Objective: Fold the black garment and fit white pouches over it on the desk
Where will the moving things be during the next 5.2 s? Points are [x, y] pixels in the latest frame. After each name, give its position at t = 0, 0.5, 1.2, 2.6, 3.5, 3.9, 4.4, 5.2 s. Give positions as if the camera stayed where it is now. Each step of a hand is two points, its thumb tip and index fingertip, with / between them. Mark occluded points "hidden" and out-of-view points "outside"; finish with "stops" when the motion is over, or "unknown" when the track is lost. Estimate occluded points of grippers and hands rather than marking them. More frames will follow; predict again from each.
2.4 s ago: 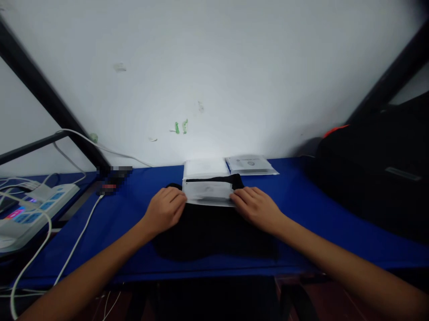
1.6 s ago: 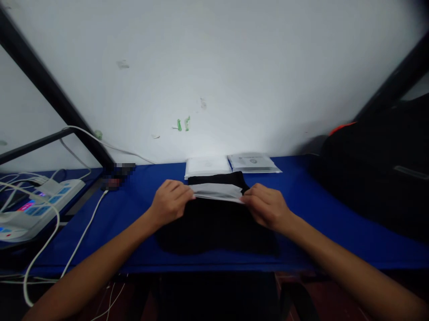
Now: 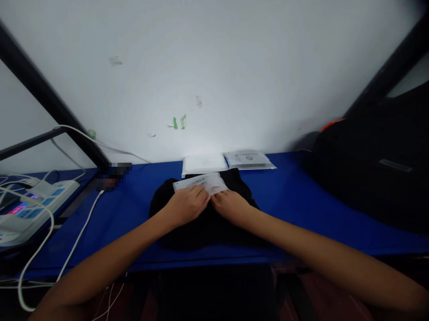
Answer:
black garment: [209, 223] [209, 223] hidden [210, 211] stops
white pouch: [201, 186] [204, 197] [211, 159] [205, 163] stops
left hand: [209, 197]/[204, 199] [210, 226]/[208, 199] [191, 170]/[202, 161] [180, 213]/[181, 194] [160, 208]/[170, 200] [168, 187]/[165, 185] [191, 194]/[190, 193] [195, 202]/[188, 199]
right hand: [214, 200]/[210, 199] [224, 217]/[217, 215] unknown

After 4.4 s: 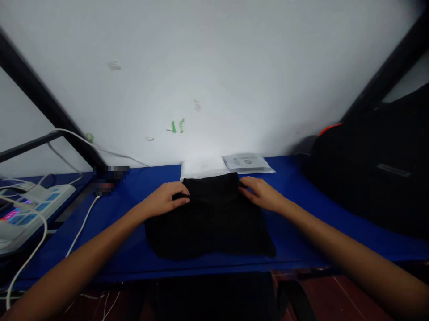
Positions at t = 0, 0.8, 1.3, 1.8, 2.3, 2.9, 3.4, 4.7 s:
white pouch: [247, 163] [247, 163] [247, 163] [246, 159] [223, 180] [214, 191] [205, 193] [208, 194]
left hand: [189, 198]/[188, 198] [193, 207]/[187, 204] [189, 233]/[188, 225] [197, 252]/[198, 207] [205, 243]/[205, 203] [210, 216]/[212, 198] [226, 208]/[220, 210] [207, 204]/[202, 211]
right hand: [240, 188]/[238, 190] [228, 202]/[232, 202] [245, 214]/[247, 214] [253, 165]/[249, 161] [228, 185]/[220, 176] [244, 202]/[244, 207] [233, 209]/[232, 204] [237, 205]/[231, 208]

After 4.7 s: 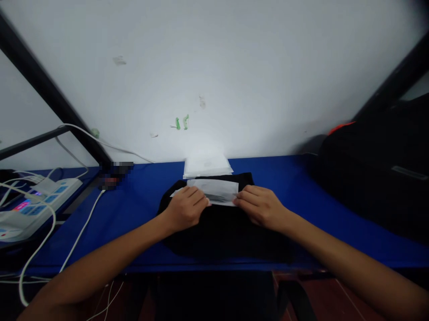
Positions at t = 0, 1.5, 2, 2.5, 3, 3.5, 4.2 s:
white pouch: [211, 192] [216, 189] [208, 162] stops
left hand: [210, 202]/[205, 208] [198, 211]/[220, 195] [199, 170]/[205, 166] [217, 227]/[225, 192] [183, 214]/[189, 203] [172, 200]/[177, 192] [198, 189]/[197, 190]
right hand: [241, 204]/[234, 206] [221, 213]/[214, 207] [232, 230]/[217, 229] [237, 215]/[225, 213] [262, 206]/[247, 203] [267, 209]/[252, 209] [252, 189]/[247, 188]

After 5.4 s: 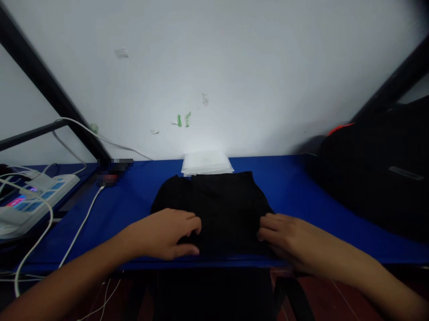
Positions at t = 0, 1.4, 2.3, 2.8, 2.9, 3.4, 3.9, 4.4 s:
left hand: [196, 248]/[196, 236] [223, 224]/[222, 191] [216, 210]/[218, 185] [216, 209]/[218, 185] [217, 209]/[218, 185] [215, 207]/[217, 186] [212, 250]/[210, 232] [193, 217]/[204, 214]
right hand: [270, 239]/[267, 247] [236, 229]/[231, 195] [219, 215]/[218, 184] [222, 212]/[218, 185] [222, 212]/[218, 185] [224, 209]/[220, 188] [248, 249]/[249, 232] [259, 211]/[256, 213]

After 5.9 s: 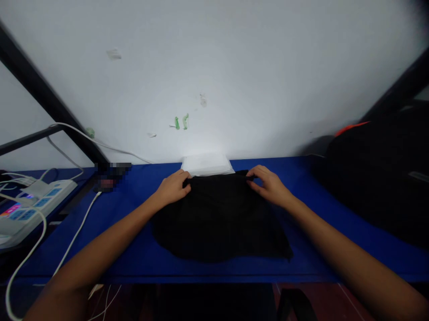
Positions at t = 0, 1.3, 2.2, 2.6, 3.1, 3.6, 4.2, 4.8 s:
left hand: [188, 185]/[190, 181] [165, 213]/[164, 214] [167, 174]/[155, 166] [197, 204]/[201, 199] [183, 203]/[173, 204] [194, 193]/[197, 188] [221, 207]/[229, 203] [192, 170]/[195, 171]
right hand: [249, 181]/[247, 180] [245, 204]/[247, 206] [242, 216]/[236, 212] [243, 217]/[236, 211] [243, 219]/[235, 211] [243, 224]/[228, 207] [236, 217]/[227, 191] [245, 213]/[234, 208]

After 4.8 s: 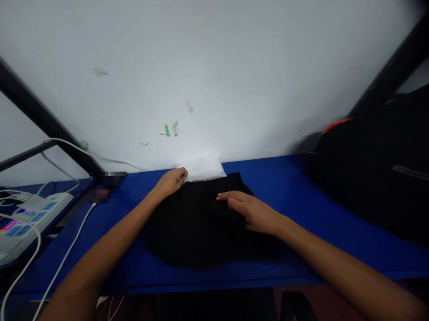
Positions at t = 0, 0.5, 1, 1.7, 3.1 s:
black garment: [209, 223] [210, 226] [211, 228] [209, 233] [207, 231]
white pouch: [201, 169] [202, 188] [204, 190] [215, 199] [219, 198]
left hand: [184, 176]/[187, 177] [198, 210]/[209, 193] [196, 218]/[217, 202] [213, 233]/[228, 204] [204, 220]/[210, 224]
right hand: [236, 217]/[224, 213] [234, 222]/[212, 214] [234, 221]/[210, 203] [222, 215]/[215, 208] [217, 224]/[210, 218]

